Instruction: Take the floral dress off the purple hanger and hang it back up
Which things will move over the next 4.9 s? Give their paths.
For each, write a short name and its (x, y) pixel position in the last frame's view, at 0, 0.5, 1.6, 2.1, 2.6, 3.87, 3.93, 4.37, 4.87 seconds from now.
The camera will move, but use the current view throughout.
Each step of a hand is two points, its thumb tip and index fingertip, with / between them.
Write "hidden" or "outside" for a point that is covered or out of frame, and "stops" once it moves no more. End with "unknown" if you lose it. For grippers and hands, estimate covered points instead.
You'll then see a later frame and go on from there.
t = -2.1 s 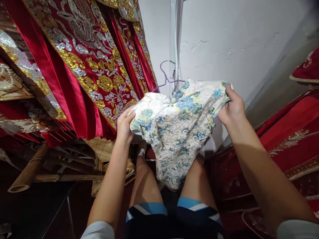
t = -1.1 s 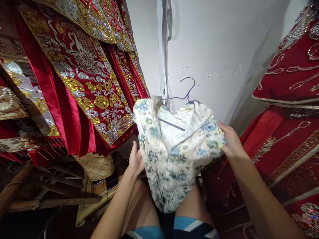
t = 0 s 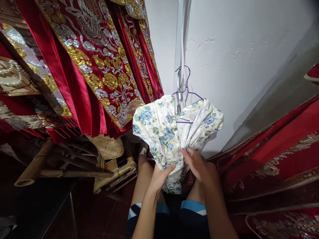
white floral dress: (174, 136) (175, 137) (182, 131) (176, 126) (195, 131) (183, 171) (184, 172) (182, 157) (169, 144)
left hand: (176, 163)/(170, 150) (170, 159)/(158, 150) (180, 123)/(181, 114) (148, 98)/(153, 101) (146, 118)/(149, 121) (187, 150)/(191, 156) (192, 154)/(198, 160) (172, 159)/(167, 165) (146, 130)/(148, 134)
right hand: (180, 149)/(188, 160) (188, 157)/(192, 169) (190, 111)/(191, 114) (186, 128)/(188, 131) (197, 150)/(200, 157) unknown

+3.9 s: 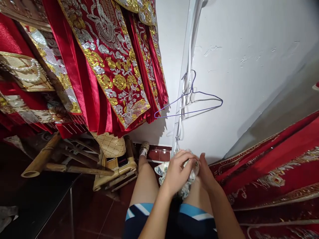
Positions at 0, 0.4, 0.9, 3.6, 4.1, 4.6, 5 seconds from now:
white floral dress: (185, 176) (184, 160) (171, 147) hidden hidden (176, 143) (175, 141)
left hand: (194, 158)/(200, 164) (174, 162)/(168, 168) (149, 131)/(151, 135) unknown
right hand: (196, 155)/(187, 165) (190, 140)/(189, 137) (194, 121)/(194, 125) (176, 198)/(176, 168) (192, 174)/(183, 170) (183, 155)/(186, 165) (187, 157)/(188, 166)

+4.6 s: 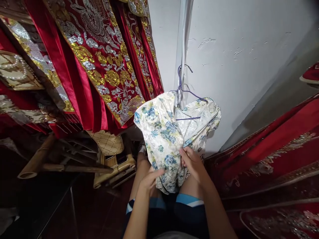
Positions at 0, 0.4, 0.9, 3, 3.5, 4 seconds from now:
white floral dress: (172, 138) (171, 137) (177, 131) (191, 144) (181, 163) (169, 149)
left hand: (169, 166)/(167, 151) (174, 167)/(170, 151) (175, 154)/(175, 150) (167, 134)/(167, 138) (186, 138)/(189, 138) (153, 141)/(144, 145)
right hand: (179, 150)/(183, 159) (183, 151)/(184, 160) (180, 154)/(180, 163) (187, 164)/(191, 174) (188, 146)/(178, 147) (184, 117)/(181, 115)

